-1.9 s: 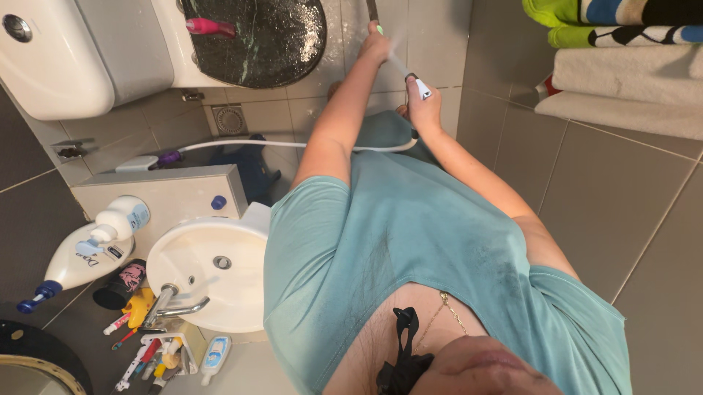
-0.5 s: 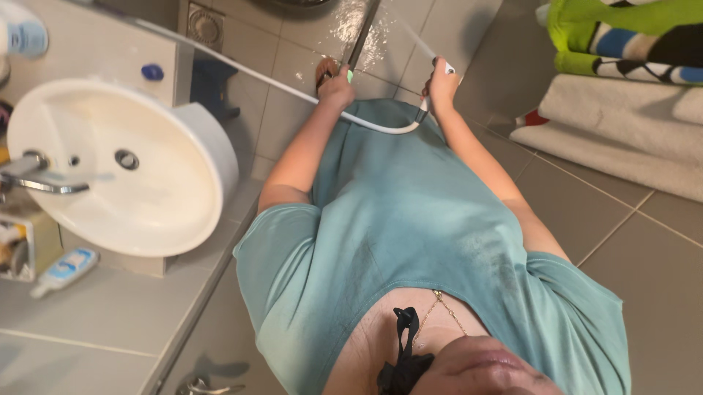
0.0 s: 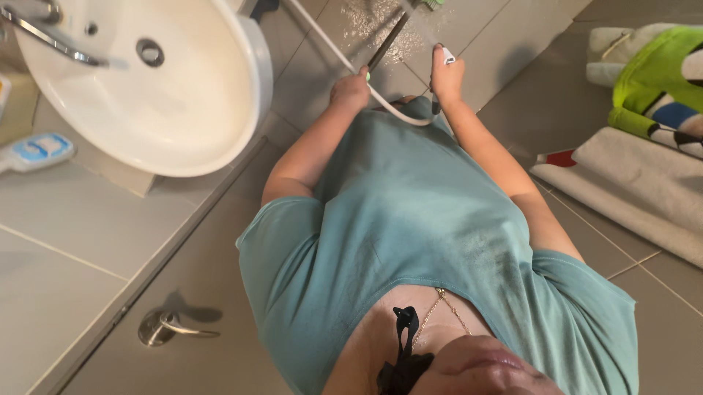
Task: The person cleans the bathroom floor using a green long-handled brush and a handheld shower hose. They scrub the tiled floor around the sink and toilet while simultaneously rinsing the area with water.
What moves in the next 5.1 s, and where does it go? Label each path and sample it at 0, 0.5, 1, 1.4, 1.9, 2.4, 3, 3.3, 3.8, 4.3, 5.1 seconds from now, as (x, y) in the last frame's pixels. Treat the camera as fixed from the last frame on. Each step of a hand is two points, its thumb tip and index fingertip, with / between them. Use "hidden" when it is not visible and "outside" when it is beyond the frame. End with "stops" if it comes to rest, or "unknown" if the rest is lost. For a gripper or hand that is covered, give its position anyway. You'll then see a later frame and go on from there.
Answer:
green long-handled brush: (391, 36) (335, 22) (336, 16) (369, 34) (390, 39) (409, 27) (398, 30) (367, 35) (339, 36) (348, 36) (351, 33)
white handheld sprayer with hose: (446, 60) (404, 51) (411, 71) (465, 76) (441, 80) (425, 90) (417, 82) (399, 57) (376, 41) (383, 34) (396, 35)
left hand: (362, 84)/(364, 69) (327, 86)/(324, 69) (333, 75)/(328, 51) (348, 95)/(348, 67) (364, 86)/(365, 67) (396, 73)/(393, 50) (390, 77)/(394, 59) (376, 73)/(375, 55) (366, 73)/(359, 57) (380, 70)/(371, 55) (388, 68)/(378, 53)
right hand: (438, 46)/(433, 70) (392, 40)/(396, 60) (401, 58)/(401, 81) (465, 57)/(452, 76) (439, 62)/(431, 81) (418, 74)/(412, 92) (410, 69)/(408, 86) (387, 48)/(392, 62) (361, 39)/(373, 47) (367, 33)/(380, 40) (380, 32)/(393, 45)

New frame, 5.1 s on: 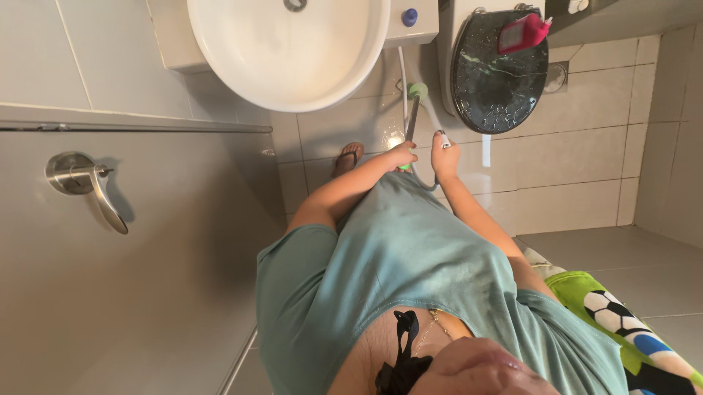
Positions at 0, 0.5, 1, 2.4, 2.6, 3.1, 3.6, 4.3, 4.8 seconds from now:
green long-handled brush: (413, 118) (419, 119) (429, 108) (424, 134) (429, 153) (443, 171) (478, 179) (495, 183) (518, 178)
white handheld sprayer with hose: (444, 144) (448, 153) (445, 158) (450, 233) (445, 238) (434, 237) (450, 252) (455, 263) (456, 250)
left hand: (418, 159)/(417, 145) (427, 156)/(425, 143) (447, 125)/(447, 125) (404, 161)/(403, 159) (395, 166)/(407, 158) (418, 185)/(420, 179) (443, 188)/(456, 176) (451, 169)/(468, 163) (475, 161)/(493, 158)
right hand: (438, 133)/(436, 147) (444, 141)/(438, 155) (442, 147)/(434, 157) (462, 227)/(446, 225) (457, 233)/(441, 230) (445, 231)/(429, 229) (461, 250)/(448, 245) (468, 263)/(455, 255) (469, 252)/(461, 243)

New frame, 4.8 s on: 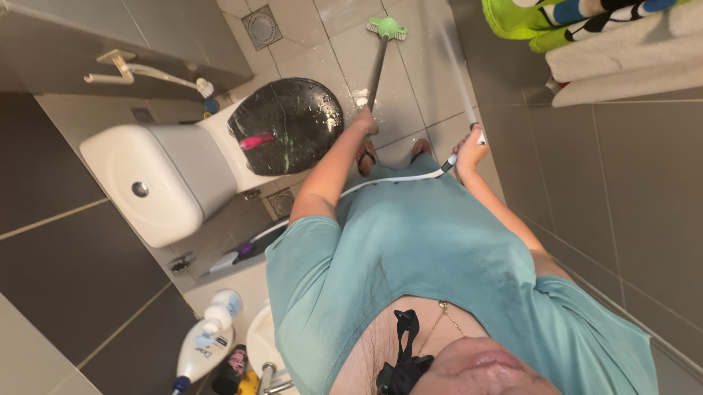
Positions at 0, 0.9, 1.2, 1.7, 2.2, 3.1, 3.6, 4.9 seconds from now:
green long-handled brush: (377, 71) (390, 47) (393, 40) (388, 40) (378, 32) outside outside (302, 1)
white handheld sprayer with hose: (477, 139) (439, 119) (436, 122) (441, 119) (467, 117) (466, 84) (457, 71) (436, 57)
left hand: (373, 129)/(363, 104) (404, 79)/(388, 65) (414, 71)/(409, 56) (398, 72)/(383, 52) (377, 86)/(369, 68) (402, 32)/(395, 0) outside (344, 62)/(319, 44)
right hand: (477, 124)/(467, 134) (435, 105)/(428, 123) (429, 109)/(424, 125) (435, 105)/(429, 122) (466, 103)/(456, 120) (467, 66)/(459, 85) (461, 54)/(451, 72) (431, 42)/(431, 62)

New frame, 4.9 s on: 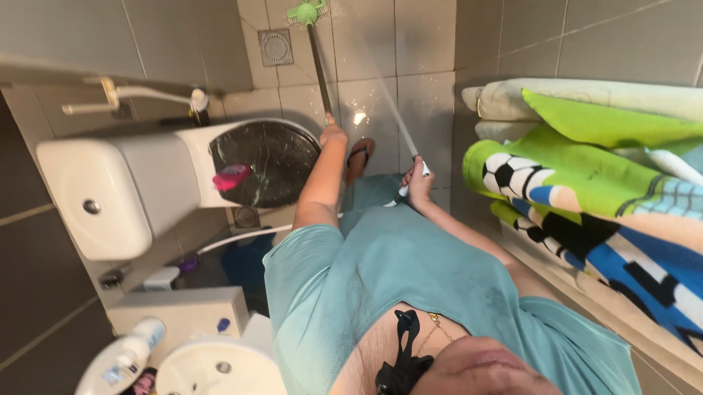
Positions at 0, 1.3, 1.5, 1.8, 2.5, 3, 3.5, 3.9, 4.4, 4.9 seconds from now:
green long-handled brush: (319, 66) (345, 122) (349, 120) (350, 118) (358, 115) (357, 120) (356, 122) (359, 119) (356, 123) (351, 134)
white handheld sprayer with hose: (420, 171) (405, 190) (403, 190) (411, 185) (417, 186) (418, 181) stops
left hand: (341, 132)/(322, 107) (360, 134)/(351, 123) (367, 131)/(355, 118) (377, 142)/(365, 126) (390, 138)/(385, 126) (389, 144)/(393, 136) (389, 147)/(389, 143) (393, 146)/(384, 131) (385, 151)/(370, 134) (372, 156)/(368, 161)
right hand: (420, 157)/(414, 173) (396, 180)/(398, 194) (394, 180)/(395, 194) (402, 173)/(402, 188) (411, 175)/(409, 190) (413, 170)/(410, 186) stops

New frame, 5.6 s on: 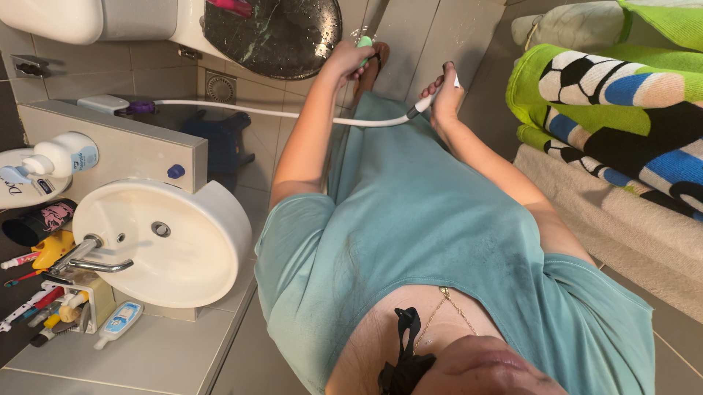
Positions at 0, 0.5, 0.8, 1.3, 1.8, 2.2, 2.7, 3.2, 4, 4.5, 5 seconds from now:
green long-handled brush: (365, 37) (369, 31) (371, 38) (384, 39) (376, 13) (374, 9) (369, 8) (370, 5) (372, 27) (362, 36) (342, 29)
white handheld sprayer with hose: (450, 80) (449, 82) (450, 85) (414, 58) (389, 21) (388, 18) (393, 14) (396, 11) (400, 42) (403, 59) (409, 75)
left hand: (372, 52)/(368, 60) (353, 79)/(347, 78) (352, 102)/(339, 86) (401, 104)/(392, 98) (383, 65)/(371, 74) (381, 59)/(369, 67) (384, 56)/(373, 63) (388, 51)/(375, 57) (391, 81)/(382, 84) (380, 88)/(384, 79) (361, 33)/(359, 22)
right hand: (450, 63)/(441, 82) (448, 65)/(441, 83) (449, 68)/(442, 85) (411, 42)/(405, 59) (385, 10)/(426, 30) (255, 214)/(316, 233) (359, 314)/(384, 314) (414, 346)/(427, 350) (373, 67)/(387, 52) (400, 55)/(395, 52) (394, 71)/(400, 81)

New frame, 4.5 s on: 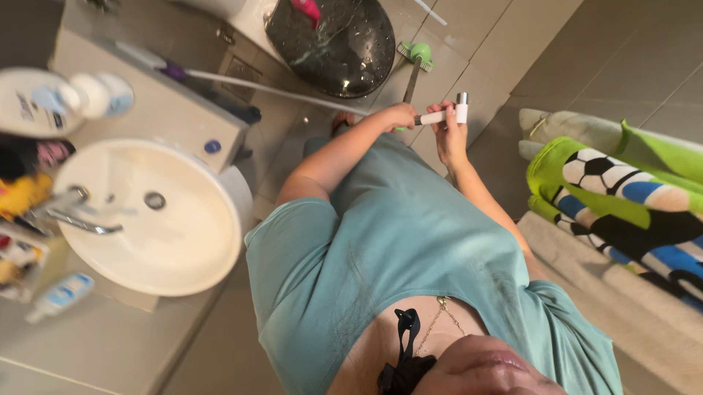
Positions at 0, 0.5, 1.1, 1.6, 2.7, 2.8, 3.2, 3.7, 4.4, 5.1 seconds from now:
green long-handled brush: (412, 81) (400, 70) (431, 82) (423, 74) (418, 77) (416, 77) (415, 73) (411, 75) (405, 89) (412, 81)
white handheld sprayer with hose: (453, 113) (451, 127) (452, 125) (449, 120) (435, 115) (431, 116) (426, 105) (409, 112) (417, 92) (459, 75)
left hand: (414, 129)/(418, 123) (416, 79)/(415, 70) (442, 68)/(437, 68) (414, 118)/(408, 95) (416, 109)/(409, 94) (412, 108)/(405, 94) (405, 111)/(400, 95) (404, 104)/(403, 98) (405, 114)/(398, 97) (407, 114)/(403, 97)
right hand: (452, 109)/(446, 105) (439, 119)/(441, 130) (439, 118)/(439, 127) (435, 115)/(436, 125) (421, 114)/(419, 118) (417, 116)/(416, 120) (411, 104)/(411, 113) (395, 112)/(400, 123) (398, 88)/(401, 104) (445, 70)/(444, 82)

